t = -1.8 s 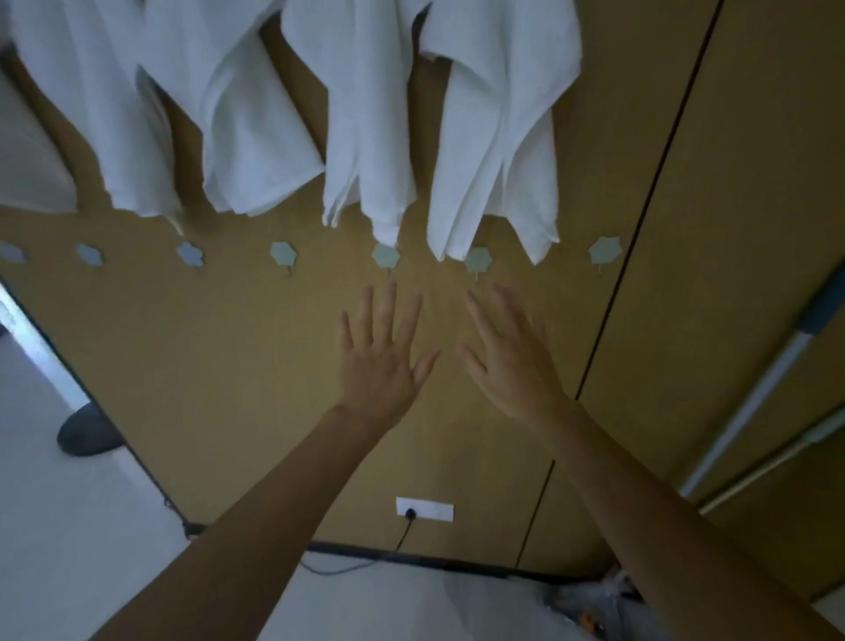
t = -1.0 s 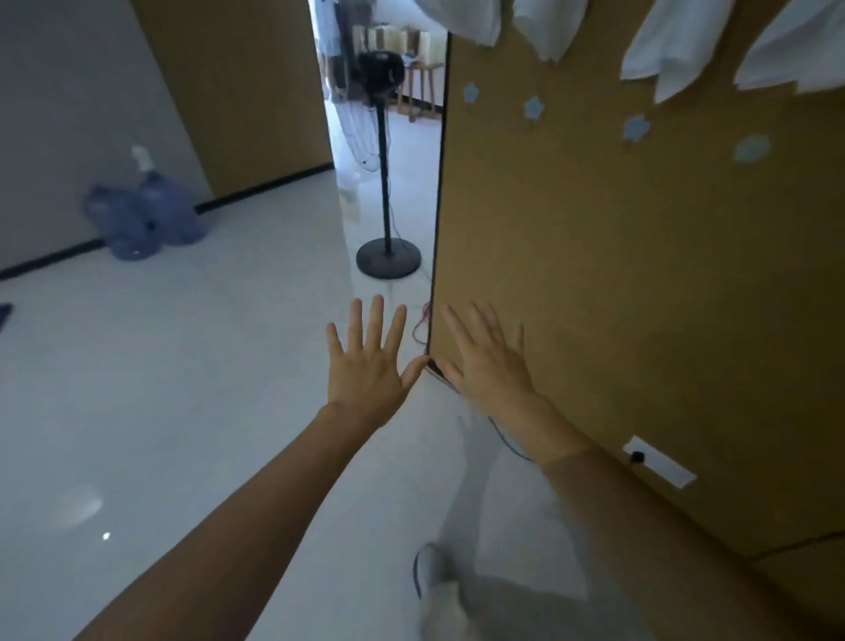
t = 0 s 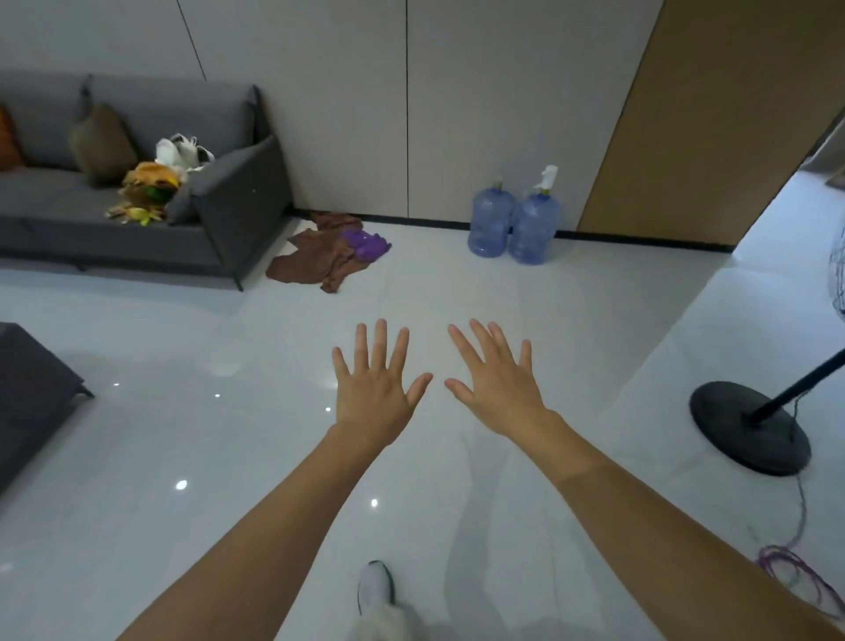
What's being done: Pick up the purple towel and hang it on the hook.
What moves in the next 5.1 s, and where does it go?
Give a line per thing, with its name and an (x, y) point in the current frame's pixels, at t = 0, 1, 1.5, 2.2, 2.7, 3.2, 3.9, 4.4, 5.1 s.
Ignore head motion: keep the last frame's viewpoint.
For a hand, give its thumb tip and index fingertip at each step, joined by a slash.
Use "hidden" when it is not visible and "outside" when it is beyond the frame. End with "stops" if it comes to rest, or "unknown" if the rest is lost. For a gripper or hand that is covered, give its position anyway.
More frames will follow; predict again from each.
left hand: (428, 371)/(402, 322) (391, 168)/(378, 153) (378, 137)/(367, 129) (380, 129)/(371, 136) (378, 182)/(371, 182) (363, 236)/(362, 230) (362, 239)/(361, 240) (364, 234)/(362, 234) (368, 245)/(364, 243)
right hand: (445, 375)/(455, 321) (400, 168)/(405, 142) (388, 137)/(389, 117) (386, 136)/(387, 132) (381, 183)/(380, 177) (373, 232)/(371, 225) (375, 243)/(375, 242) (383, 244)/(384, 241) (385, 229)/(384, 227)

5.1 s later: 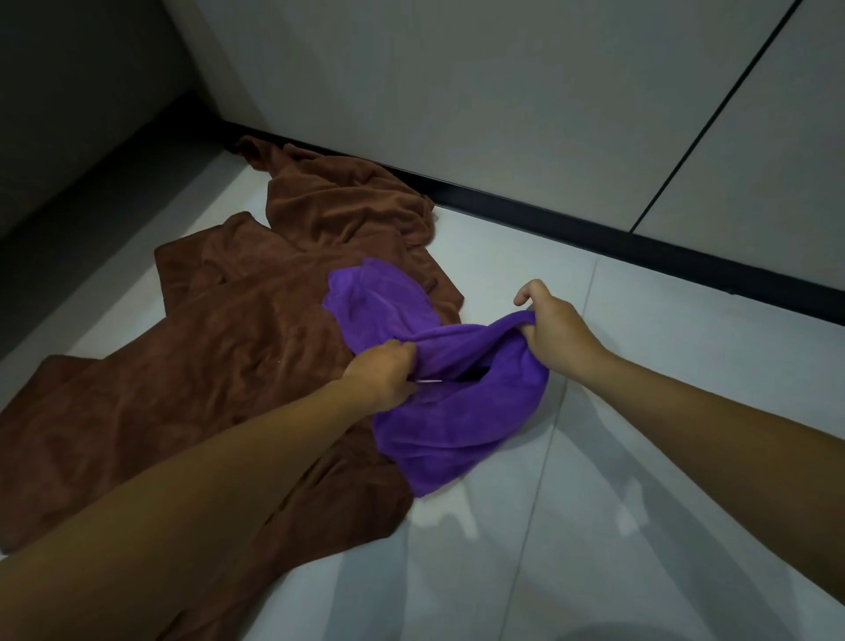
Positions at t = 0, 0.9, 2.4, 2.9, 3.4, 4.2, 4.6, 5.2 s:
purple towel: (438, 381) (442, 385) (395, 317) (402, 325) (373, 269) (446, 343) (411, 310) (415, 335)
left hand: (418, 381)/(407, 359) (398, 305)/(411, 283) (374, 207)/(371, 167) (415, 245)/(395, 236) (263, 108)/(253, 128) (442, 282)/(420, 278) (361, 224)/(338, 207) (413, 250)/(393, 209)
right hand: (519, 316)/(517, 301) (441, 331)/(435, 327) (423, 248)/(451, 255) (414, 240)/(440, 230) (448, 272)/(462, 268) (444, 286)/(460, 276) (509, 262)/(515, 281) (453, 279)/(430, 250)

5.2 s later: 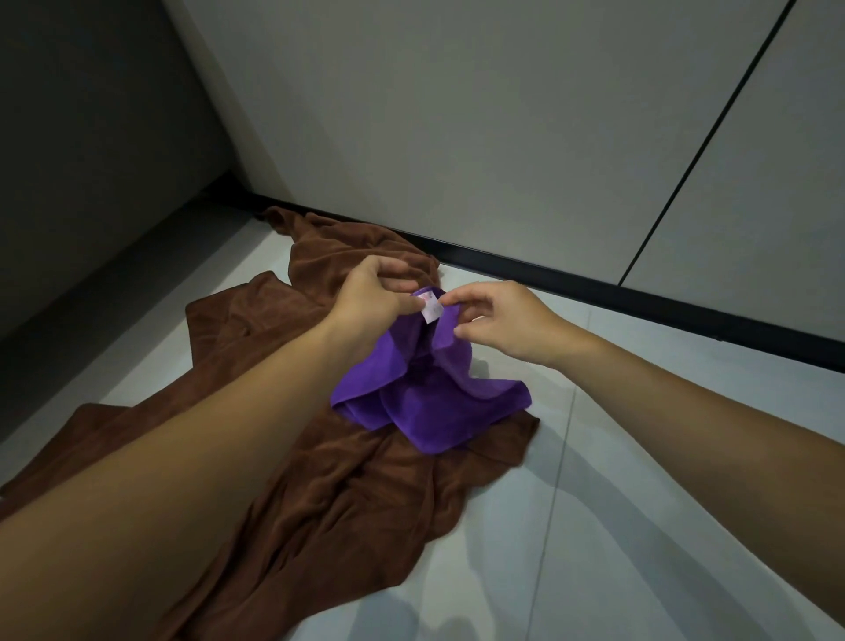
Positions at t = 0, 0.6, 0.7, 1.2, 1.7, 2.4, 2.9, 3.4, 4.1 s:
purple towel: (425, 381) (429, 388) (429, 386) (434, 377) (432, 365) (421, 316) (396, 302) (404, 307) (469, 319)
left hand: (423, 306)/(405, 271) (436, 321)/(435, 294) (440, 318)/(443, 290) (435, 300)/(438, 299) (431, 266)/(432, 268) (370, 161)/(372, 169) (290, 147)/(295, 150) (251, 203)/(252, 206) (327, 246)/(331, 243)
right hand: (458, 330)/(438, 305) (438, 322)/(443, 317) (439, 307)/(442, 312) (446, 283)/(458, 300) (452, 281)/(458, 294) (458, 338)/(472, 333) (510, 326)/(516, 327) (556, 268)/(559, 278) (635, 261)/(631, 278)

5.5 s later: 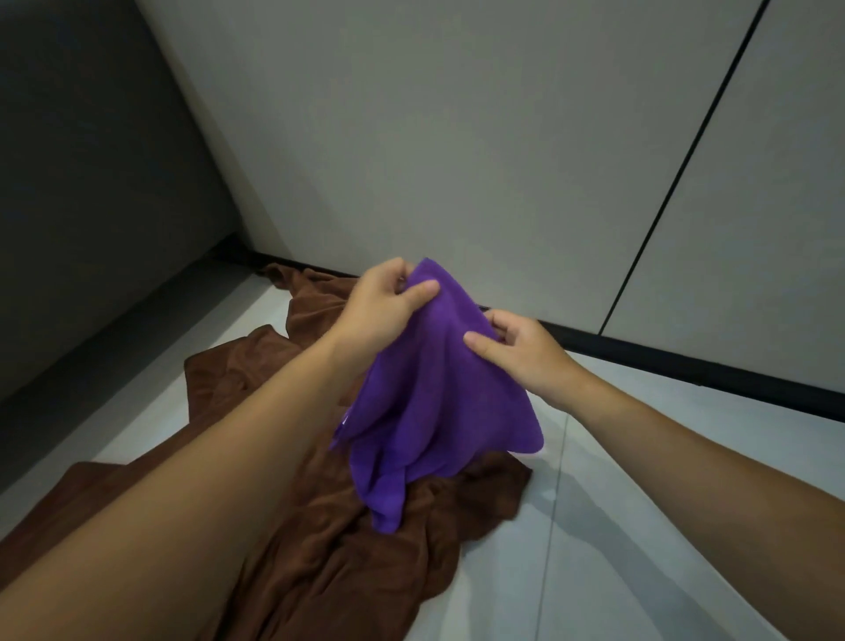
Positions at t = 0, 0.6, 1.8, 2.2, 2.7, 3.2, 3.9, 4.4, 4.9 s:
purple towel: (433, 390) (393, 377) hidden hidden hidden hidden hidden hidden hidden
left hand: (431, 286)/(422, 291) (278, 258)/(278, 267) unknown
right hand: (464, 335)/(461, 336) (486, 366)/(490, 367) unknown

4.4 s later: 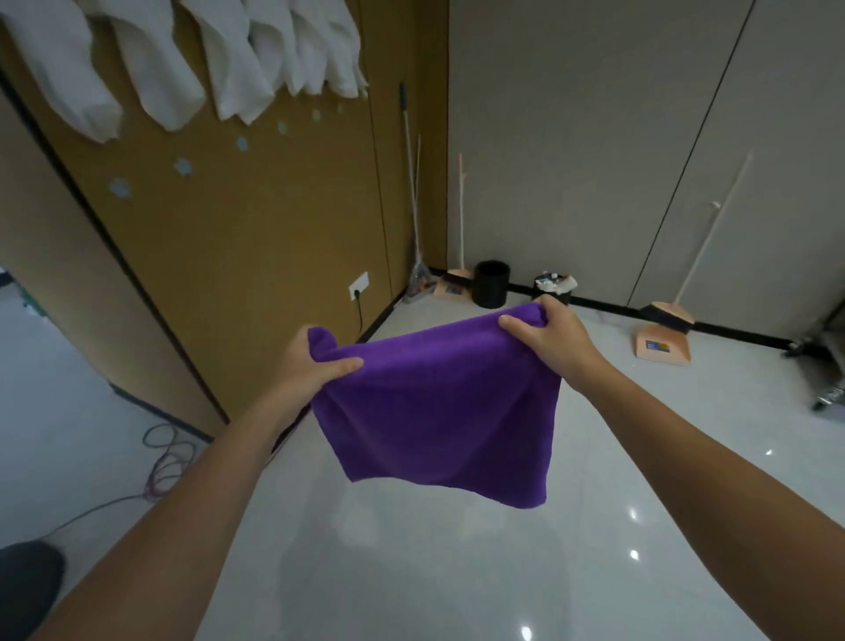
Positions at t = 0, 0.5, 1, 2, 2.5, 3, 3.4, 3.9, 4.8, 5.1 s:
purple towel: (442, 403) (488, 266) (464, 211) (433, 139) (401, 113) (388, 80) (378, 55) (358, 30) (359, 37) (363, 36)
left hand: (366, 359)/(334, 341) (446, 236)/(435, 238) (424, 186)/(419, 184) (424, 110)/(424, 114) (394, 79)/(394, 75) (377, 35)/(383, 36) outside outside outside outside
right hand: (498, 313)/(516, 316) (529, 202)/(544, 207) (481, 165)/(480, 169) (435, 105)/(435, 109) (400, 80)/(400, 82) (384, 34)/(385, 33) outside outside outside outside

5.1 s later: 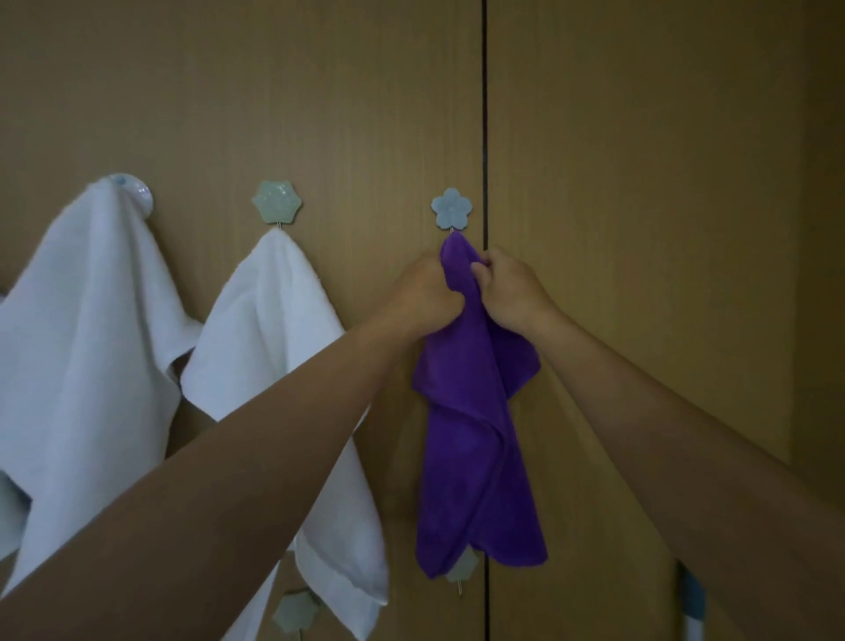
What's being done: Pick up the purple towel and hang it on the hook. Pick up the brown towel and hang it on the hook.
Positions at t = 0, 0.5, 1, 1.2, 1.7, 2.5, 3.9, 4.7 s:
purple towel: (475, 410) (458, 376) (458, 376) (458, 376) (458, 376) hidden hidden hidden
left hand: (455, 291)/(458, 287) (489, 431)/(463, 364) outside/(418, 615) outside unknown
right hand: (474, 260)/(475, 272) (482, 402)/(502, 355) outside/(492, 609) outside unknown

